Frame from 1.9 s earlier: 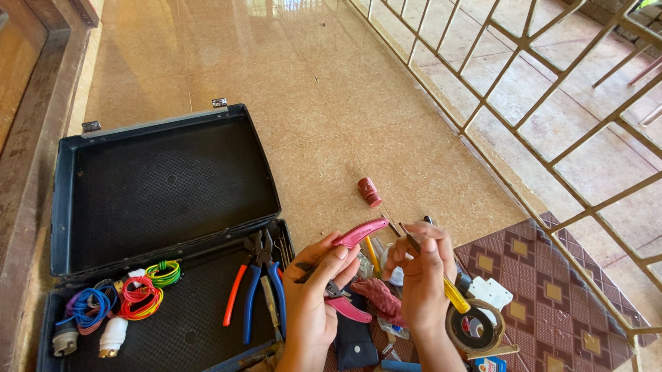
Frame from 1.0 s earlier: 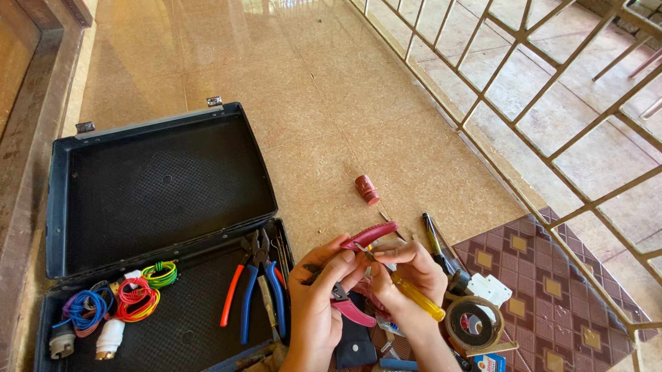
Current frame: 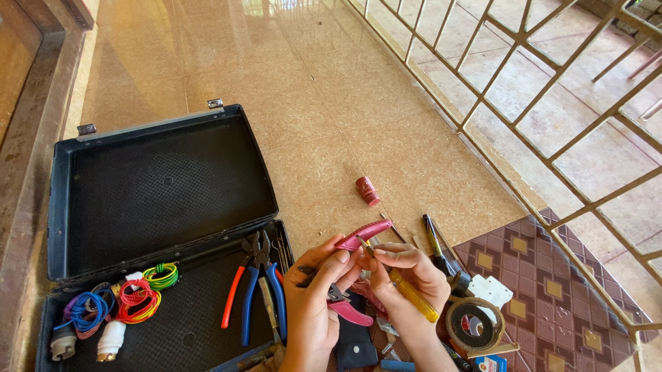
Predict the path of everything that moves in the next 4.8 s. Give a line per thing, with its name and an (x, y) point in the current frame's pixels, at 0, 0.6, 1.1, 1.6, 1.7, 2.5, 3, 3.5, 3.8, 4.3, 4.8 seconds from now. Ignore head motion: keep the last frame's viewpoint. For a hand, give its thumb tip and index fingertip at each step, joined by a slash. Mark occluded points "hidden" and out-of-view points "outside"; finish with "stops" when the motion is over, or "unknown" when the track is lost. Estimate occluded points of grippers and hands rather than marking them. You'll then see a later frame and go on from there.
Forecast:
wire stripper with pink handles: (329, 284) (330, 284) (330, 283) (329, 282) (335, 273) (315, 237) (309, 228) (345, 243) (362, 277) (344, 279) (344, 283)
yellow-handled screwdriver: (401, 285) (403, 284) (404, 284) (450, 276) (444, 264) (417, 292) (417, 295) (449, 259) (459, 263) (471, 285) (442, 273)
left hand: (339, 255)/(339, 239) (341, 255)/(340, 239) (342, 255)/(340, 238) (345, 260)/(342, 241) (357, 269)/(349, 253) (309, 249)/(291, 216) (313, 256)/(324, 212) (364, 268)/(360, 265) (355, 294)/(372, 232) (352, 259)/(362, 237) (356, 263)/(368, 245)
right hand: (373, 265)/(379, 258) (380, 263)/(385, 256) (387, 257)/(392, 252) (444, 239)/(429, 229) (431, 233)/(418, 230) (371, 273)/(393, 278) (368, 279)/(386, 272) (414, 242)/(429, 234) (423, 246)/(443, 243) (452, 251)/(443, 235) (399, 265)/(403, 250)

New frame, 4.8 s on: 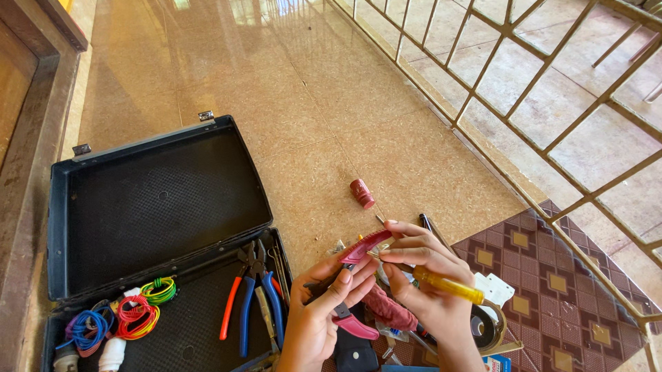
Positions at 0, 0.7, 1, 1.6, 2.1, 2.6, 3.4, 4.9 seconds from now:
yellow-handled screwdriver: (427, 277) (418, 275) (417, 275) (414, 275) (412, 275) (411, 276) (416, 273) (423, 273)
right hand: (385, 271)/(387, 256) (380, 271)/(378, 256) (380, 271)/(378, 256) (376, 270)/(375, 255) (375, 270)/(375, 257) (371, 266)/(373, 254) (377, 267)/(377, 254) (382, 264)/(384, 255)

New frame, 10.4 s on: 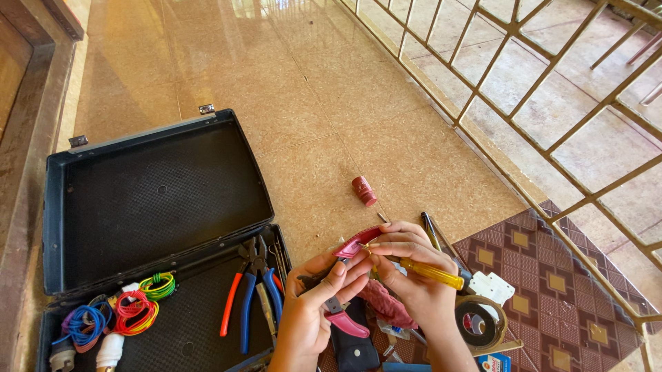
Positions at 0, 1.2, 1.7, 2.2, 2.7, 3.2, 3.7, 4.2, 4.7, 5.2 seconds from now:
wire stripper with pink handles: (326, 286) (326, 287) (326, 288) (299, 275) (299, 275) (303, 272) (320, 281) stops
yellow-handled screwdriver: (413, 266) (413, 267) (410, 267) (424, 218) (355, 272) (361, 277) stops
red cloth rag: (387, 303) (387, 303) (387, 303) (387, 303) (387, 303) (370, 254) (363, 241) (353, 255) (358, 256) (368, 250)
left hand: (339, 264)/(352, 252) (338, 265)/(352, 252) (338, 266)/(352, 253) (307, 249)/(315, 234) (308, 248)/(309, 229) (299, 249)/(312, 228) (326, 259)/(335, 251) (318, 257)/(331, 236) (324, 259)/(336, 236) (326, 258)/(337, 234)
right hand: (372, 260)/(375, 247) (372, 262)/(375, 250) (370, 262)/(372, 249) (410, 230)/(396, 241) (356, 285)/(377, 261) (367, 268)/(379, 241) (369, 261)/(356, 229) (359, 274)/(338, 244) (355, 272)/(341, 249) (365, 272)/(352, 247)

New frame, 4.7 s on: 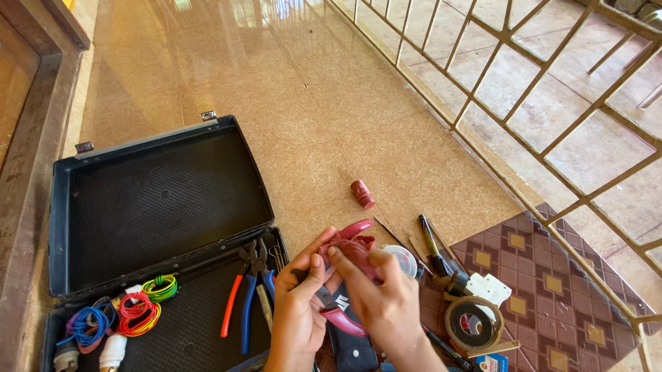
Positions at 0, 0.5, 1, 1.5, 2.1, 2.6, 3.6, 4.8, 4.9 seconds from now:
wire stripper with pink handles: (317, 283) (319, 283) (320, 286) (321, 285) (323, 285) (321, 285) (318, 280) (259, 278) (259, 278)
red cloth rag: (352, 255) (362, 249) (361, 250) (375, 245) (377, 243) (368, 246) (367, 254) (370, 255) (360, 270)
left hand: (319, 259)/(332, 237) (321, 258)/(333, 235) (328, 259)/(339, 239) (325, 259)/(340, 242) (327, 258)/(341, 239) (325, 258)/(335, 238) (321, 258)/(330, 240) (237, 269)/(236, 232) (242, 269)/(236, 235)
right hand: (350, 271)/(336, 249) (360, 272)/(346, 247) (359, 275)/(345, 252) (372, 258)/(365, 240) (374, 254)/(364, 238) (364, 266)/(354, 247) (364, 263)/(347, 242) (370, 272)/(343, 248) (351, 280)/(334, 261)

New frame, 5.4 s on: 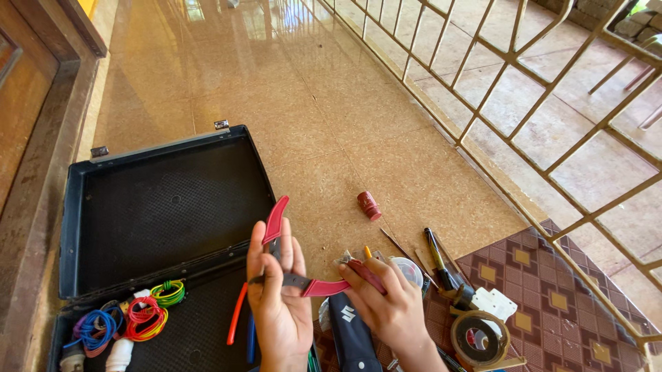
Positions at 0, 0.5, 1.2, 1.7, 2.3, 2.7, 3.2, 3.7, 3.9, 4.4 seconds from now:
wire stripper with pink handles: (279, 272) (358, 286) (349, 288) (346, 289) (313, 271) (285, 276) (303, 240) (335, 240) (329, 246) (357, 258)
red cloth rag: (365, 275) (415, 281) (409, 257) (391, 268) (360, 300) (391, 273) (362, 280) (362, 275) (348, 288) (415, 280)
left hand: (265, 261)/(259, 230) (370, 278)/(369, 257) (355, 270)/(369, 249) (349, 267)/(363, 246) (302, 261)/(312, 231) (267, 267)/(272, 231) (344, 263)/(320, 223) (341, 265)/(369, 250) (320, 268)/(361, 242) (372, 283)/(361, 283)
right hand: (345, 290)/(345, 266) (409, 249)/(401, 248) (389, 257)/(389, 239) (375, 275)/(366, 260) (350, 319)/(334, 300) (375, 284)/(366, 261) (350, 290)/(361, 276) (360, 290)/(361, 249) (340, 299)/(346, 261) (415, 282)/(416, 256)

